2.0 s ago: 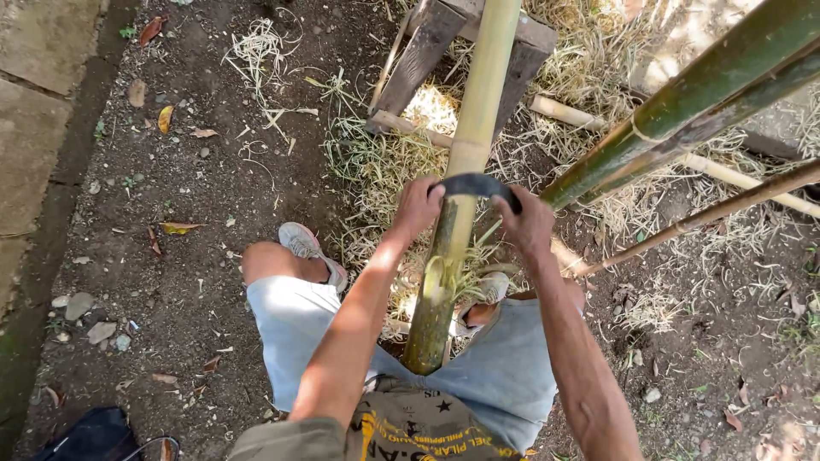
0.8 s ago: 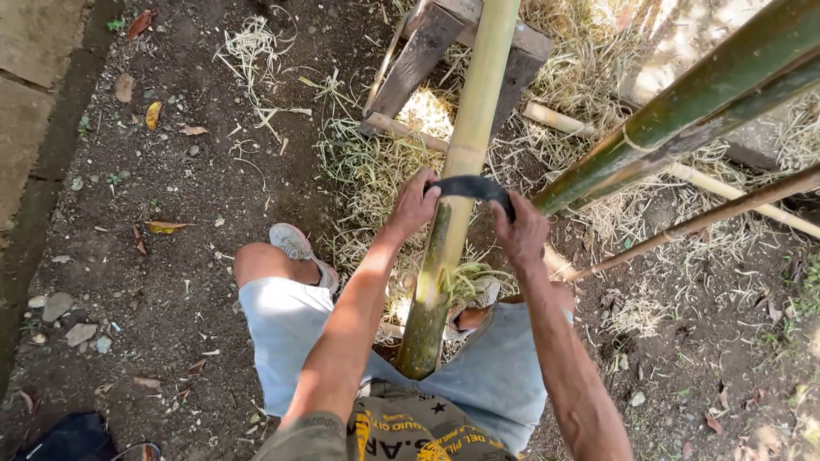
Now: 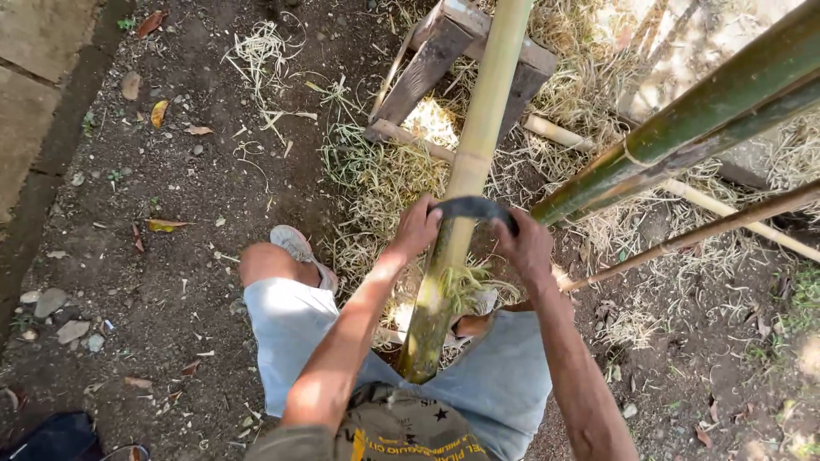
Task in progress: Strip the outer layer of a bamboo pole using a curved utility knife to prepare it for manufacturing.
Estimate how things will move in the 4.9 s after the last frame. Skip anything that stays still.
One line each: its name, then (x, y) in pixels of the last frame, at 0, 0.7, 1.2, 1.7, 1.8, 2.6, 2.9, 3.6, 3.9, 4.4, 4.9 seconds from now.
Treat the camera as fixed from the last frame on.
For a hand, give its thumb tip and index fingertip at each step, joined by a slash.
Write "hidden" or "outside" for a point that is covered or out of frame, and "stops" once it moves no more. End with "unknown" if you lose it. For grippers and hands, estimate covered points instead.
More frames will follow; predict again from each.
curved knife: (478, 206) (464, 283) (479, 191) (463, 281) (465, 279) (465, 286) (460, 276) (469, 230) (452, 279) (480, 189) (466, 282)
left hand: (437, 211)/(435, 211) (415, 287)/(415, 282) (441, 194)/(436, 193) (413, 278)/(410, 279) (413, 275)/(411, 274) (421, 282)/(417, 276) (416, 275)/(417, 273) (433, 228)/(430, 224) (415, 283)/(411, 281) (445, 193)/(445, 192) (421, 285)/(418, 281)
right hand: (494, 221)/(503, 219) (480, 296)/(488, 281) (495, 207)/(506, 207) (474, 291)/(484, 277) (477, 289)/(485, 275) (476, 286)/(488, 277) (479, 288)/(489, 280) (484, 244)/(498, 250) (471, 292)/(490, 295) (498, 205)/(517, 215) (475, 291)/(495, 295)

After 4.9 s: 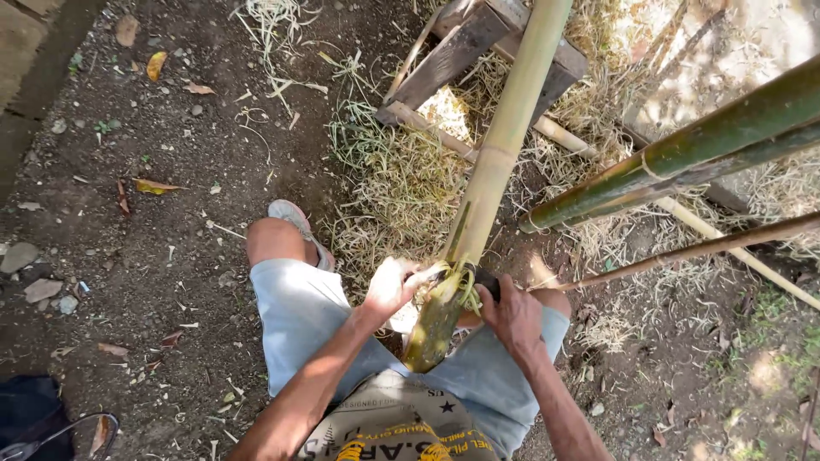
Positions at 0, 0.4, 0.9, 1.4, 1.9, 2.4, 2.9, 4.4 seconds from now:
curved knife: (471, 273) (491, 187) (465, 267) (494, 187) (468, 265) (495, 195) (461, 261) (497, 151)
left hand: (426, 271)/(422, 267) (452, 193)/(448, 199) (423, 274)/(425, 262) (455, 193)/(454, 198) (422, 273)/(420, 263) (453, 201)/(450, 202) (415, 269)/(413, 261) (454, 149)/(455, 142)
right hand: (480, 283)/(498, 288) (508, 202)/(525, 211) (486, 281)/(504, 284) (512, 201)/(530, 210) (479, 278)/(496, 279) (512, 210)/(529, 218) (473, 273)/(492, 275) (510, 169)/(523, 183)

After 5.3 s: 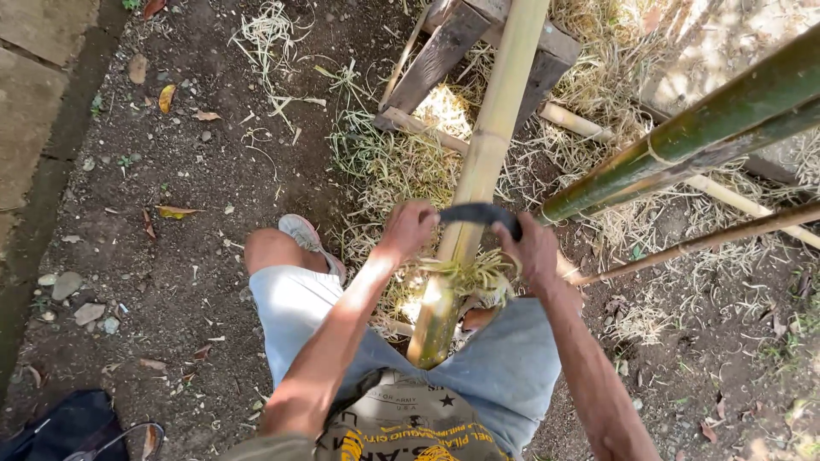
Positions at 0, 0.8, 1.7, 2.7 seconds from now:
curved knife: (482, 213) (463, 260) (467, 258) (491, 215)
left hand: (430, 219)/(431, 227) (417, 266)/(414, 265) (425, 262)/(423, 260) (458, 345)/(447, 316)
right hand: (495, 226)/(515, 235) (480, 273)/(502, 275) (489, 271)/(500, 264) (496, 226)/(490, 239)

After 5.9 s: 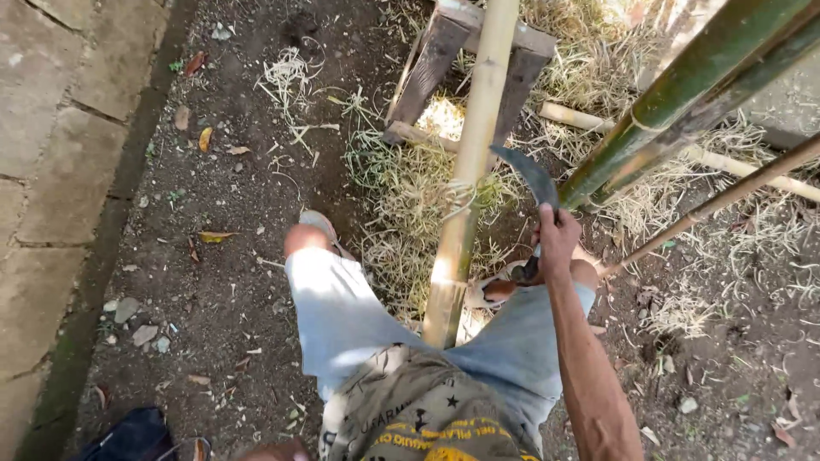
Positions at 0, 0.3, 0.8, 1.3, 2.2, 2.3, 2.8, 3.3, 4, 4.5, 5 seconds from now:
curved knife: (534, 179) (520, 164) (489, 170) (477, 212) (480, 174) (481, 167) (467, 261) (481, 203) (471, 268) (513, 189) (490, 178)
right hand: (545, 210)/(542, 223) (527, 191)/(529, 201) (497, 178)/(513, 179) (488, 223)/(501, 212) (502, 185)/(518, 188) (502, 179)/(519, 181) (489, 270)/(503, 264) (502, 216)/(514, 217) (490, 280)/(504, 272) (535, 207)/(550, 199) (511, 191)/(520, 194)

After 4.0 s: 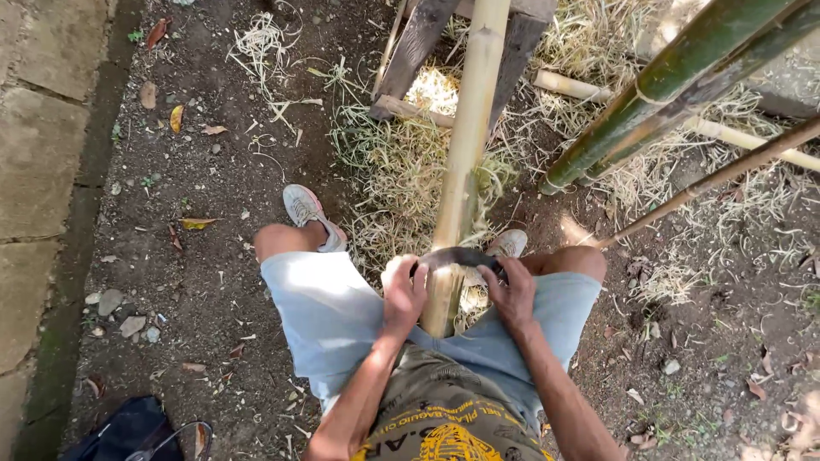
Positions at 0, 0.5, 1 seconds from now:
curved knife: (463, 256) (505, 173) (481, 161)
left hand: (427, 266)/(424, 263) (450, 186)/(447, 189) (438, 172)/(433, 166)
right hand: (482, 268)/(497, 259) (528, 191)/(544, 182) (503, 174)/(513, 177)

